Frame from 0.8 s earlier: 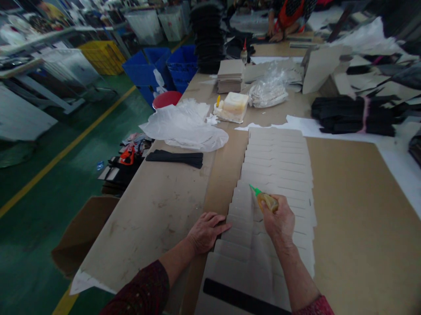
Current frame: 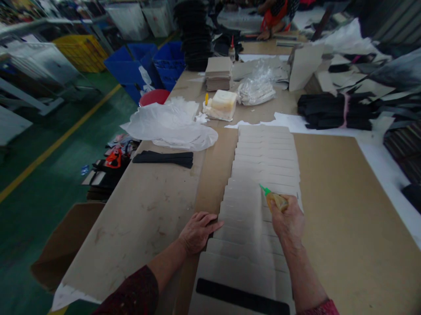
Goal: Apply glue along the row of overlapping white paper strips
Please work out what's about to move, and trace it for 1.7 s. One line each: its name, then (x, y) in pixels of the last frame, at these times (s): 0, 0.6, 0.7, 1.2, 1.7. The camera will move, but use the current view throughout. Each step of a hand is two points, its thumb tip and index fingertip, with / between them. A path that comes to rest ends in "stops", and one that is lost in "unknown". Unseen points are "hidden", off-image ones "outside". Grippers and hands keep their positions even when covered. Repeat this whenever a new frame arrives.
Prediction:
amber glue bottle with green nozzle: (276, 200) (287, 203) (291, 203) (305, 206) (308, 207)
right hand: (272, 199)/(277, 199) (282, 200)/(288, 201) (285, 201)/(290, 201) (302, 202)/(308, 205) (303, 203)/(310, 205)

